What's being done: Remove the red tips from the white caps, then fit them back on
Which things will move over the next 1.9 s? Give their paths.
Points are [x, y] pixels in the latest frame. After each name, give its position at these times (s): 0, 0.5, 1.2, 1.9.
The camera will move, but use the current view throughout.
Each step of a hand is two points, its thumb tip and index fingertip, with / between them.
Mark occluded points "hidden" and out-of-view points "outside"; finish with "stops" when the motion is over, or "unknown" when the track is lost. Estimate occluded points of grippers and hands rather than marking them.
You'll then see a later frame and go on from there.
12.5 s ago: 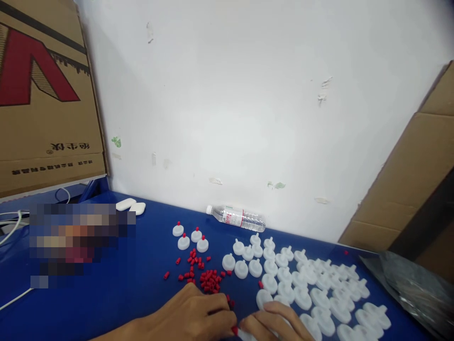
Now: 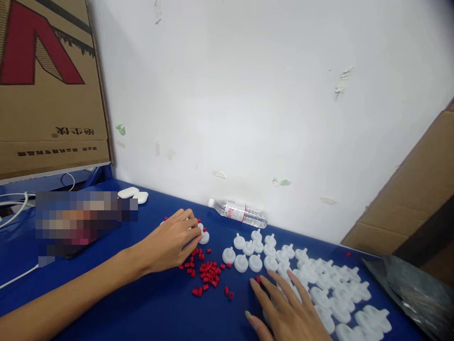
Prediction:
white plastic cap: [228, 255] [228, 255] [230, 256] [214, 260]
small red tip: [258, 279] [252, 282] [247, 301] hidden
left hand: [201, 236]/[199, 245] [206, 262]/[226, 245] [194, 284]/[237, 258] [210, 253]/[227, 251]
right hand: [249, 314]/[250, 282] [250, 320]/[246, 288] [249, 325]/[243, 307] [258, 315]/[248, 320]

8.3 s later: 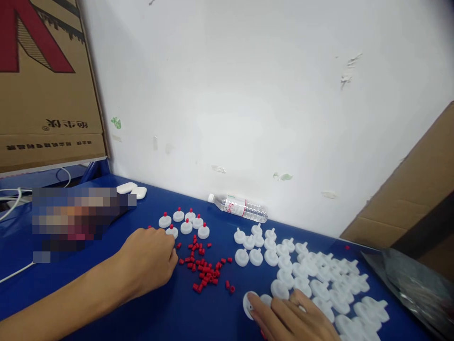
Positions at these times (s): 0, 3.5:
left hand: [170, 250]/[163, 259] [197, 241]/[188, 257]

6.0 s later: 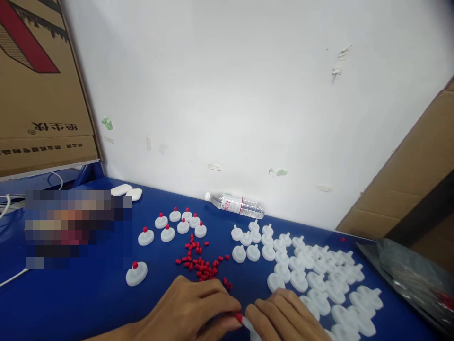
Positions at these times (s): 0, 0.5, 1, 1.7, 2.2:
white plastic cap: [252, 329] [228, 293] [212, 269] [187, 219] [164, 254]
white plastic cap: [276, 282] [276, 282] [276, 282] [274, 282] [262, 281]
small red tip: [238, 317] hidden hidden hidden [164, 245]

